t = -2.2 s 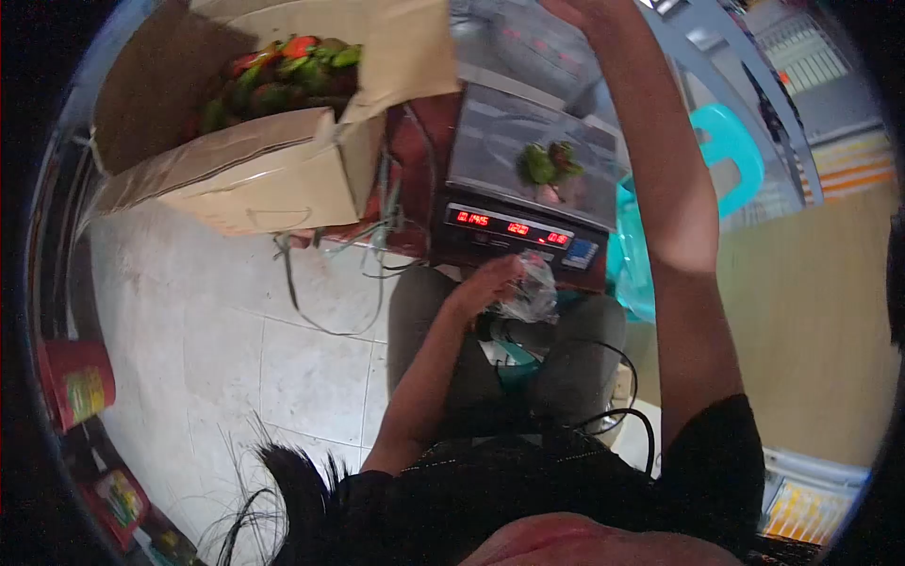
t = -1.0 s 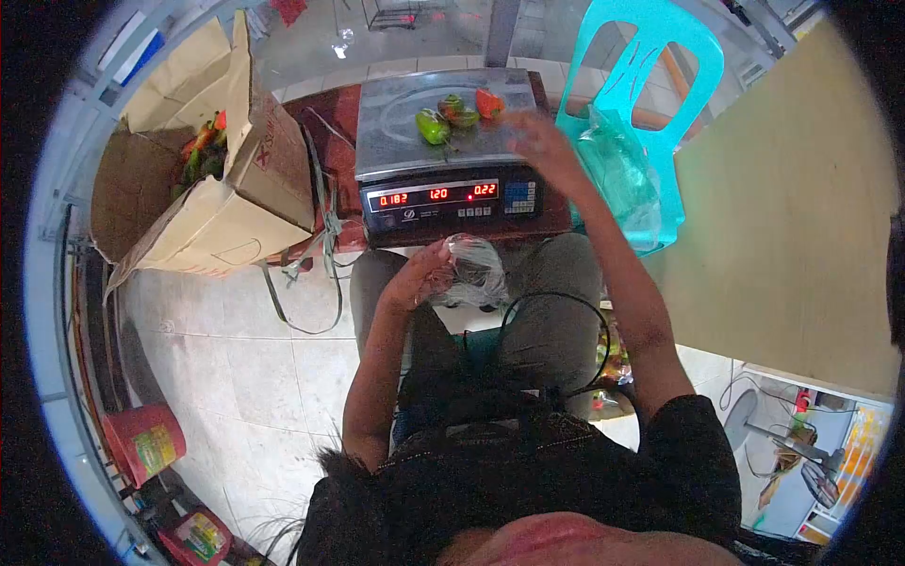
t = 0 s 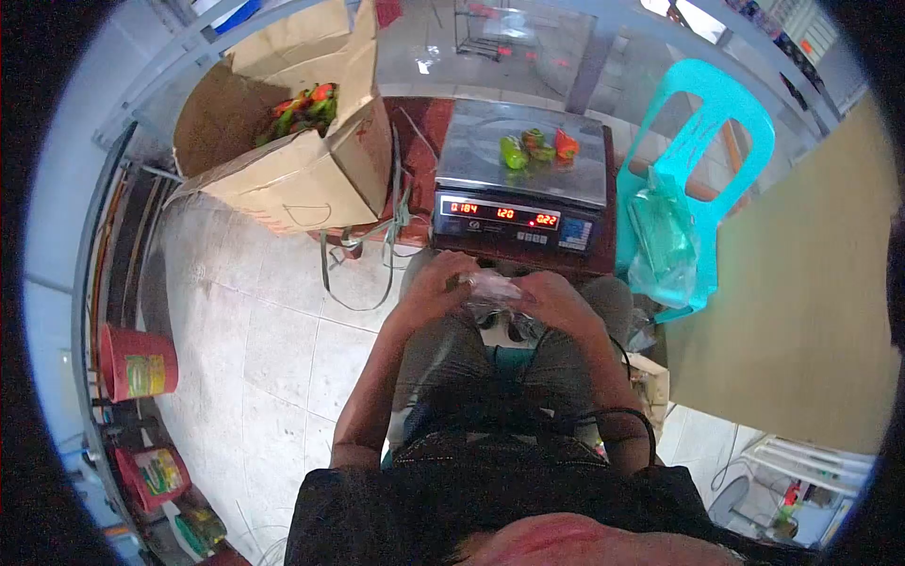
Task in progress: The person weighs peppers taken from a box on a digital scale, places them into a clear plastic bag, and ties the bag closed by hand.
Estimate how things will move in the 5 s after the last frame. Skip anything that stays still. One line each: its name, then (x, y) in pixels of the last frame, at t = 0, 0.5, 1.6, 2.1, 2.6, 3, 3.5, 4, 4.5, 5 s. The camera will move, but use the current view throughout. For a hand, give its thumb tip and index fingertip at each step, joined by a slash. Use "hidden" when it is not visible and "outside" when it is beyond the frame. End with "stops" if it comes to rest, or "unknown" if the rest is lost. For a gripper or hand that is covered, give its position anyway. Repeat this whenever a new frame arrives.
clear plastic bag: (493, 294) (491, 269) (480, 269) (492, 255) (485, 279) (482, 275) (480, 273) (511, 293) (483, 278) (481, 269)
red pepper: (566, 144) (566, 144) (566, 144) (566, 144) (566, 144) (566, 144) (566, 144) (566, 144) (562, 145) (523, 234)
large light green pepper: (513, 153) (513, 153) (513, 153) (513, 153) (513, 153) (506, 153) (513, 209) (498, 247) (482, 287) (479, 279)
pair of small dark green peppers: (537, 146) (537, 146) (534, 150) (537, 193) (503, 243) (482, 276) (476, 276) hidden hidden hidden
left hand: (469, 288)/(475, 271) (468, 272)/(459, 270) (453, 263)/(463, 243) (466, 255)/(472, 228) (470, 263)/(478, 242) (461, 261)/(464, 259) (465, 254)/(466, 255) (506, 286)/(505, 279) (471, 258)/(472, 260) (462, 247)/(465, 252)
right hand: (511, 307)/(512, 286) (514, 286)/(506, 270) (529, 143)/(524, 127) (531, 207)/(547, 174) (494, 300)/(492, 274) (507, 164)/(512, 143) (509, 227)/(512, 197) (487, 290)/(482, 290) (560, 144)/(561, 121) (528, 238)/(529, 211)

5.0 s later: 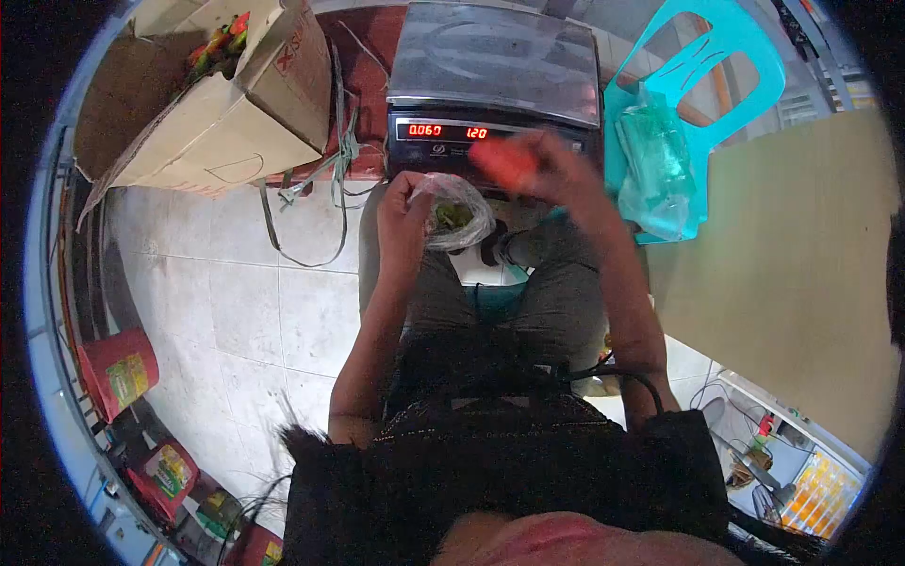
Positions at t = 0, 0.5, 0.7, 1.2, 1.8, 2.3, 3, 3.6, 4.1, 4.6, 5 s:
clear plastic bag: (455, 212) (444, 207) (431, 197) (464, 236) (498, 256) (517, 239) (527, 188) (595, 206) (531, 238) (550, 221) (535, 194)
red pepper: (503, 163) (458, 203) (463, 217) (477, 255) (495, 305) hidden hidden hidden hidden (550, 228) (546, 167)
large light green pepper: (451, 216) (439, 216) (431, 208) hidden hidden hidden hidden hidden hidden (506, 237) (525, 222)
left hand: (429, 187)/(433, 192) (428, 188)/(431, 189) (410, 183)/(414, 184) (447, 214)/(455, 207) (502, 256)/(511, 252) (488, 239)/(499, 235) (499, 205)/(505, 193) (508, 215)/(512, 187) (499, 213)/(505, 201) (561, 211)/(563, 208) (531, 149)/(533, 154)
right hand: (517, 174)/(515, 136) (461, 217)/(457, 186) (458, 216)/(454, 190) (482, 225)/(480, 202) (524, 223)/(531, 206) (531, 237)/(532, 201) (533, 192)/(552, 177) (509, 232)/(486, 192) (582, 254)/(588, 244) (597, 164)/(596, 137) (470, 215)/(470, 183)

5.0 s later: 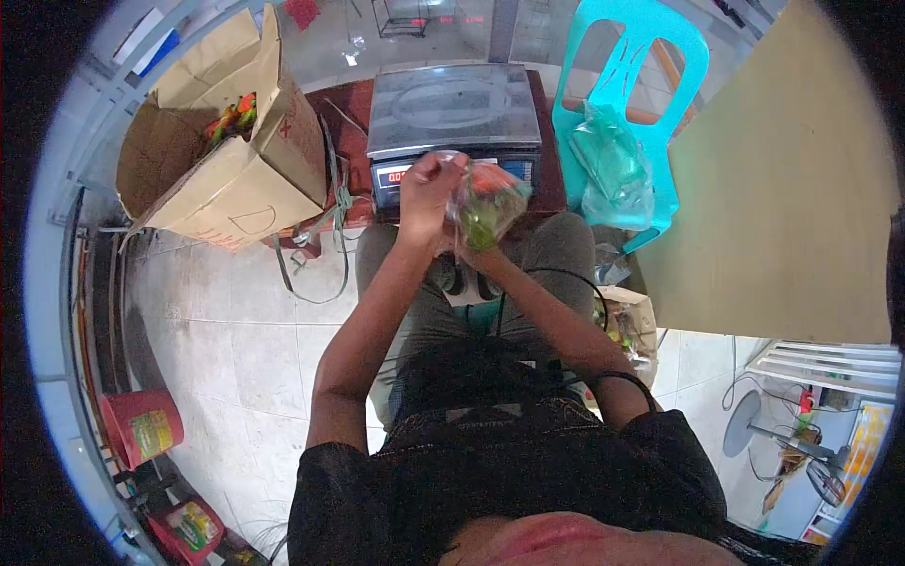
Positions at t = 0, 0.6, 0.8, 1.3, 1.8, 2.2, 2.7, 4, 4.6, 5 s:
clear plastic bag: (485, 202) (461, 217) (471, 214) (480, 226) (492, 264) (508, 286) (488, 247) (508, 250) (479, 227) (493, 247)
red pepper: (491, 180) (475, 212) (489, 205) (482, 195) (487, 230) (491, 266) (511, 229) (495, 240) stops
large light green pepper: (481, 226) (450, 237) (452, 239) (480, 235) (494, 282) (515, 307) (482, 255) (529, 264) (530, 248) (531, 237)
left hand: (459, 159)/(464, 164) (453, 203)/(448, 198) (467, 204)/(461, 195) (459, 178)/(458, 178) (478, 230)/(476, 222) (493, 242)/(488, 231) (470, 189)/(466, 185) (476, 207)/(477, 208) (477, 211)/(470, 207) (498, 236)/(493, 224)
right hand: (444, 237)/(440, 210) (475, 187)/(468, 171) (476, 174)/(462, 171) (467, 230)/(448, 242) (497, 208)/(498, 201) (499, 210)/(491, 206) (498, 213)/(469, 207) (488, 225)/(468, 229) (499, 209)/(494, 197) (509, 207)/(504, 205)

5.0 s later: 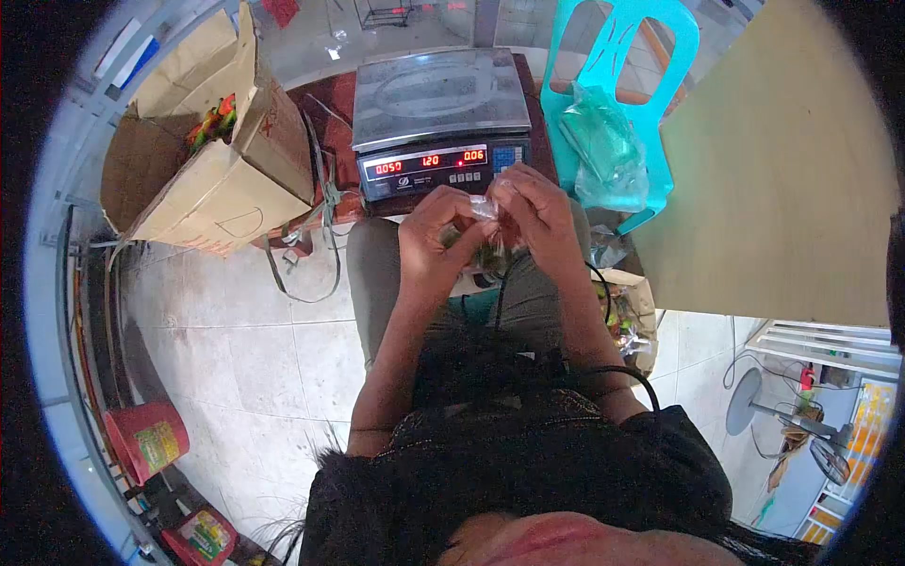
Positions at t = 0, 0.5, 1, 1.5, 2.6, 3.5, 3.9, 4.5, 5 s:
clear plastic bag: (486, 238) (507, 212) (463, 183) (459, 179) (444, 185) (465, 218) (463, 221) (451, 208) (449, 187)
red pepper: (485, 229) (484, 229) (474, 173) hidden hidden (470, 224) (468, 221) (452, 214) (473, 189)
large light green pepper: (525, 224) (525, 209) (484, 191) (439, 173) (432, 183) hidden hidden hidden (433, 190)
left hand: (491, 225)/(485, 214) (461, 199)/(458, 204) (460, 196)/(451, 197) (487, 211)/(476, 186) (468, 205)/(461, 183) (442, 190)/(441, 182) (454, 204)/(450, 185) (441, 174)/(443, 168) (431, 127)/(432, 123)
right hand: (501, 195)/(496, 192) (467, 219)/(449, 226) (480, 191)/(481, 187) (494, 174)/(495, 181) (477, 182)/(480, 170) (462, 185)/(469, 171) (471, 186)/(474, 177) (458, 180)/(453, 171) (451, 153)/(438, 156)

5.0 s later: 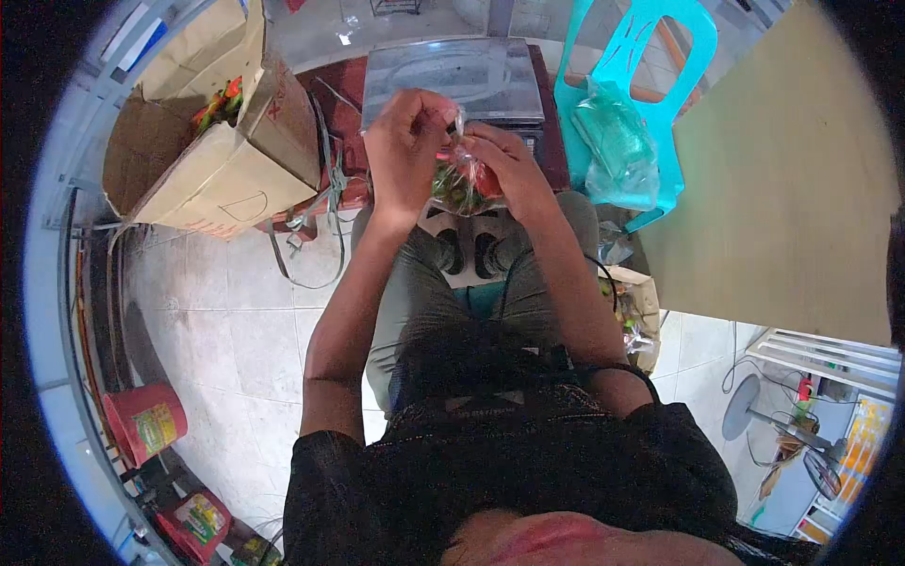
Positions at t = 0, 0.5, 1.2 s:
clear plastic bag: (461, 177) (469, 163) (490, 167)
left hand: (444, 115)/(446, 110) (471, 109)/(470, 99) (483, 135)/(483, 130)
right hand: (464, 142)/(450, 144) (476, 122)/(474, 122) (483, 120)/(479, 107)

